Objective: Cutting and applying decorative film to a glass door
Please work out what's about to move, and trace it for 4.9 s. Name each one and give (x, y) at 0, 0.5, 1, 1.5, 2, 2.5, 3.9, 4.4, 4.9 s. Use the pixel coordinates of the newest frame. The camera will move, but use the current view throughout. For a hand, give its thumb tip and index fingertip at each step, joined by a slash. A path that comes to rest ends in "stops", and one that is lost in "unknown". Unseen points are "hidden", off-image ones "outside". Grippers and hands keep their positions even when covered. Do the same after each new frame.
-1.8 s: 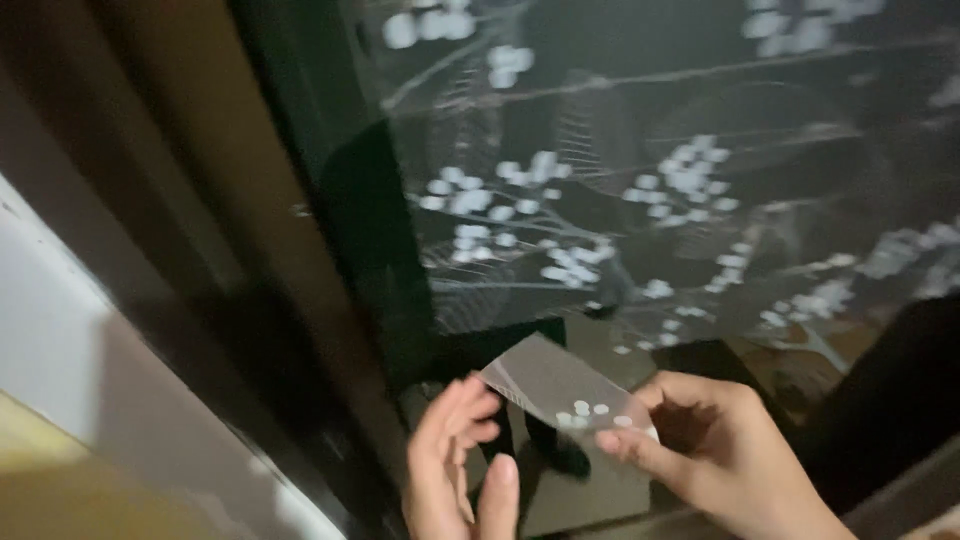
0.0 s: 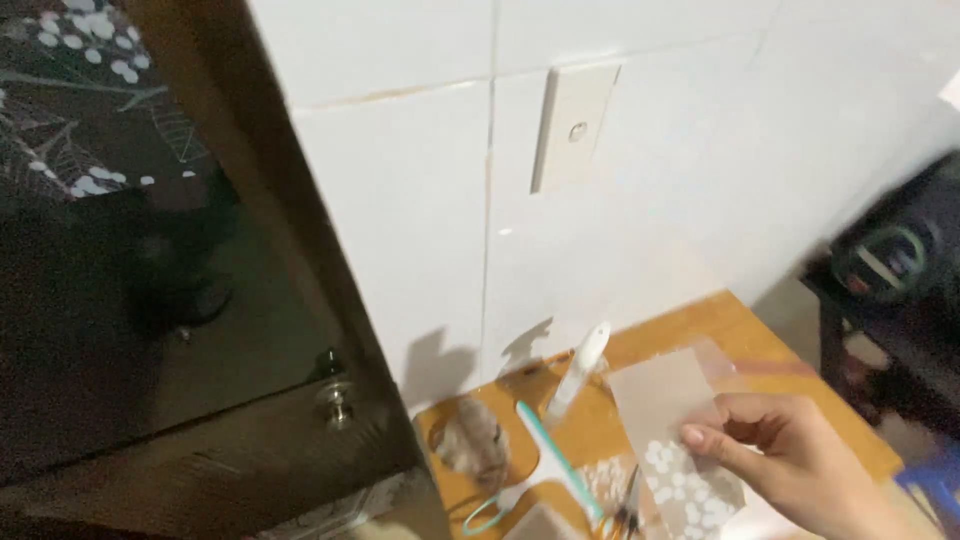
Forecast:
small piece of frosted floral film: (675, 442) (707, 377) (757, 371) (768, 340) (775, 318) (759, 327) (737, 285) (796, 246) (812, 247)
orange-handled scissors: (626, 511) (626, 511) (626, 511) (626, 511) (626, 511) (626, 511) (601, 519) (628, 466) (668, 391)
right hand: (688, 437)/(685, 459) (706, 374)/(704, 373) (769, 384)/(767, 382) (765, 342)/(766, 342) (781, 311)/(773, 311) (745, 304)/(770, 324) (738, 263)/(762, 279) (786, 227)/(772, 231) (790, 234)/(785, 224)

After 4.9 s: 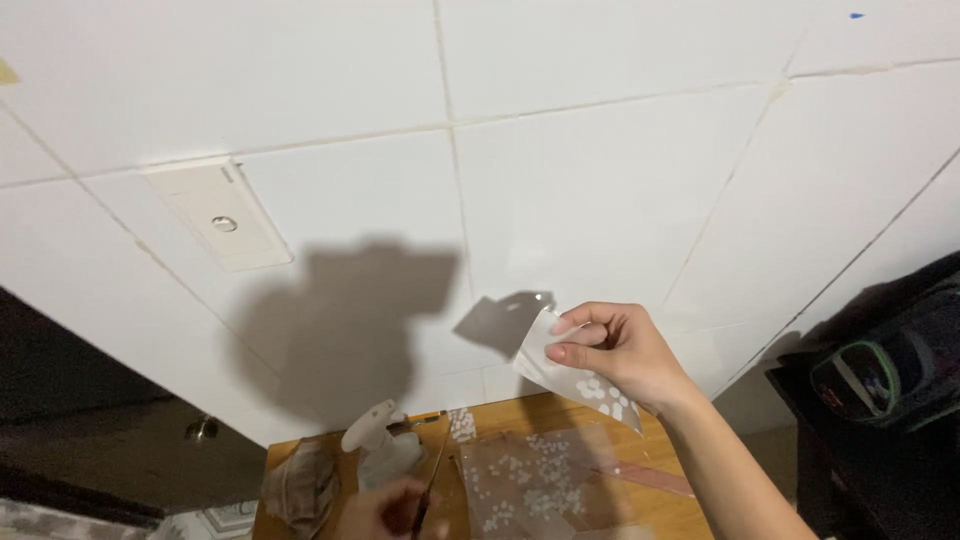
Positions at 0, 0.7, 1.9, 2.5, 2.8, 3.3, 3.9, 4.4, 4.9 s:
small piece of frosted floral film: (573, 372) (559, 386) (552, 389) (552, 389) (550, 392) (545, 393) stops
orange-handled scissors: (426, 496) (460, 445) (461, 438) (461, 440) (460, 441) (460, 441) (464, 435) stops
left hand: (446, 525)/(435, 505) (464, 486)/(442, 482) (463, 478)/(447, 481) (467, 473)/(460, 475) (457, 475)/(445, 482) (467, 472)/(449, 487) (468, 472)/(452, 486) (476, 465)/(440, 476) (475, 464)/(437, 476)
right hand: (548, 352)/(551, 337) (542, 375)/(539, 343) (536, 379)/(535, 349) (535, 375)/(534, 344) (531, 381)/(530, 339) (527, 383)/(526, 341) (520, 389)/(517, 343) (521, 388)/(519, 334) (521, 391)/(517, 331)

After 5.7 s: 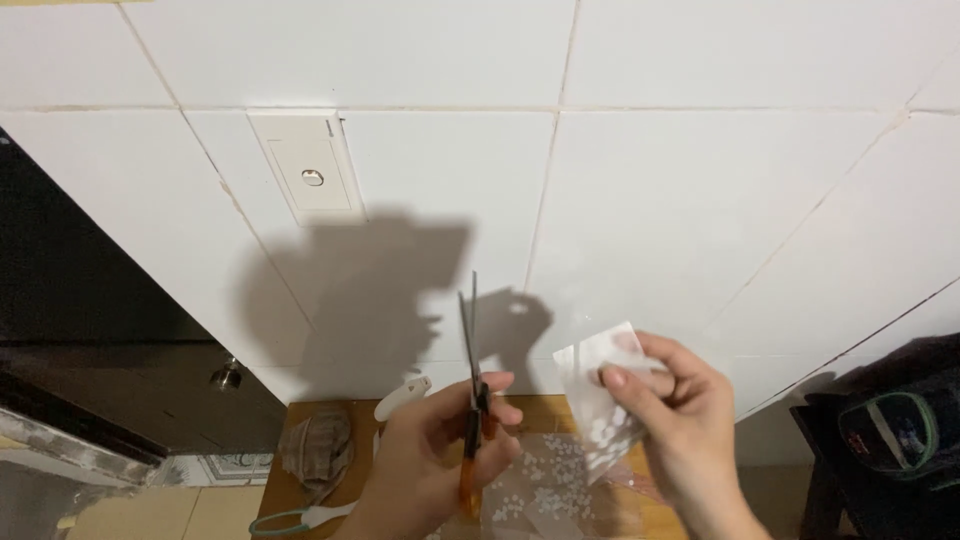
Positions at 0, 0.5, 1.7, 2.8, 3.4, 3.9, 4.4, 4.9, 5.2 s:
small piece of frosted floral film: (605, 396) (571, 408) (649, 362) (657, 303) (674, 313) stops
orange-handled scissors: (477, 396) (495, 353) (477, 356) (520, 423) (533, 431) (534, 433) (529, 436) stops
left hand: (515, 442)/(512, 389) (530, 394)/(520, 350) (514, 390)/(510, 358) (513, 462)/(527, 404) (528, 467)/(543, 422) (529, 467)/(541, 419) (524, 475)/(535, 419) stops
right hand: (609, 380)/(612, 338) (565, 417)/(574, 356) (632, 369)/(648, 355) (615, 332)/(623, 292) (630, 336)/(642, 285) (640, 336)/(652, 283) stops

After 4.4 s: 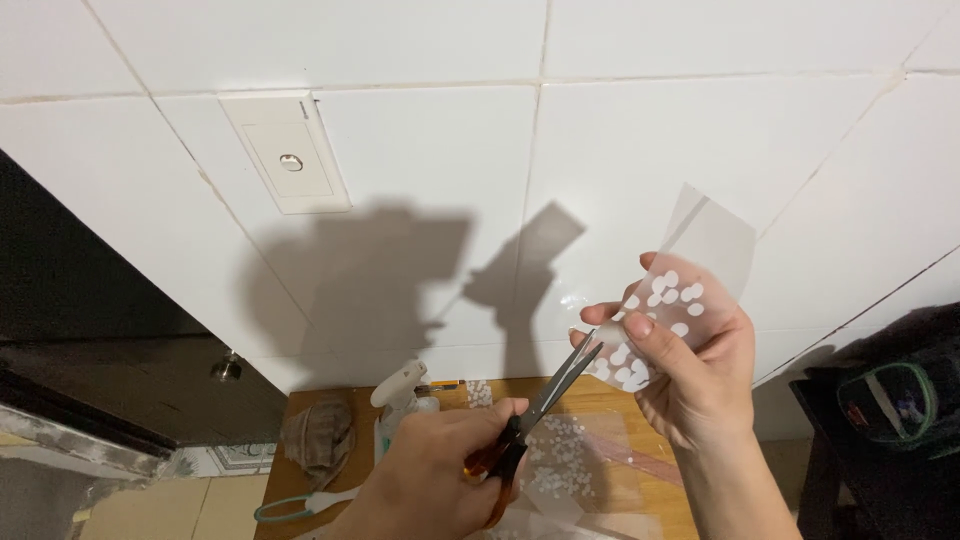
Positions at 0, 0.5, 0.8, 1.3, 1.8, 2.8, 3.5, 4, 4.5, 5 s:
small piece of frosted floral film: (670, 293) (669, 293) (667, 294) (660, 297) (657, 299) (648, 306) (642, 309) stops
right hand: (632, 323)/(641, 271) (632, 325)/(643, 268) (631, 326)/(643, 270) (623, 330)/(635, 270) (620, 328)/(633, 270) (612, 330)/(626, 276) (607, 335)/(622, 281) (599, 338)/(615, 286) (592, 346)/(607, 292) (610, 337)/(622, 280)

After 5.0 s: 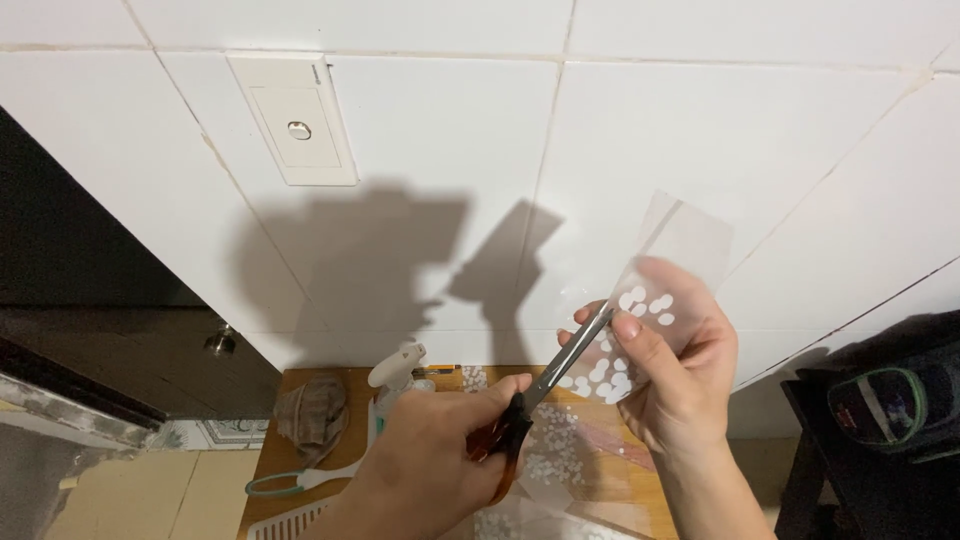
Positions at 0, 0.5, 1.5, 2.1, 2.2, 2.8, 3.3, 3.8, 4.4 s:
small piece of frosted floral film: (648, 300) (646, 305) (637, 309) (637, 306) (638, 312) (642, 313) (638, 314) (629, 317) (629, 322)
right hand: (621, 324)/(636, 267) (616, 326)/(633, 278) (602, 336)/(618, 286) (628, 323)/(609, 301) (622, 315)/(609, 306) (619, 314)/(604, 310) (613, 320)/(601, 315) (607, 323)/(594, 323) (603, 324)/(587, 326)

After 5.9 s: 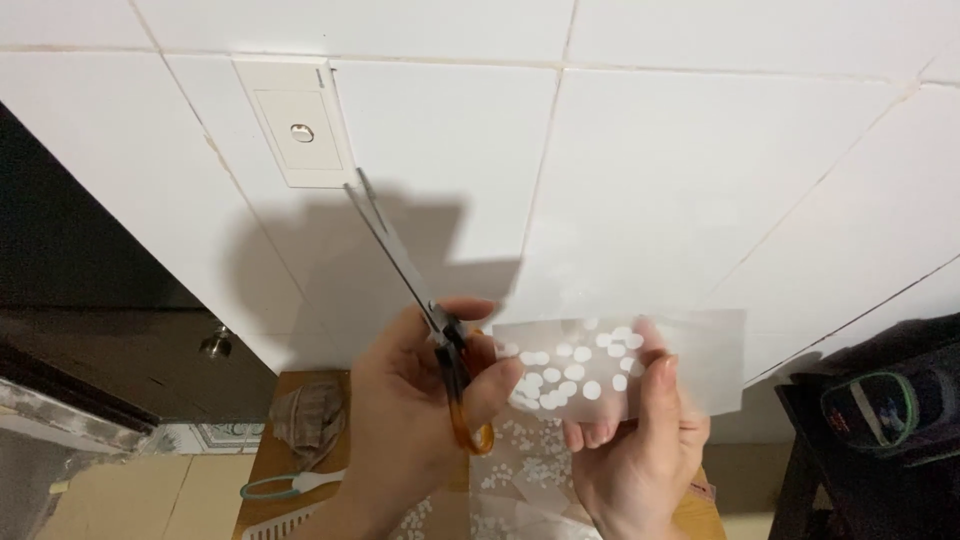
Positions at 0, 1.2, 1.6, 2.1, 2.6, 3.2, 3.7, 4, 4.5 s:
small piece of frosted floral film: (618, 364) (602, 404) (675, 369) (696, 350) (538, 340) outside outside outside outside
orange-handled scissors: (441, 327) (484, 405) (445, 365) (410, 339) (349, 436) outside outside outside outside
left hand: (514, 366)/(490, 316) (568, 507)/(549, 418) (528, 409)/(502, 361) (505, 391)/(480, 348) (431, 442)/(401, 421) outside outside outside outside
right hand: (668, 370)/(637, 327) (607, 421)/(601, 393) (619, 418)/(632, 401) (672, 367)/(679, 380) (512, 358)/(532, 374) outside outside outside outside

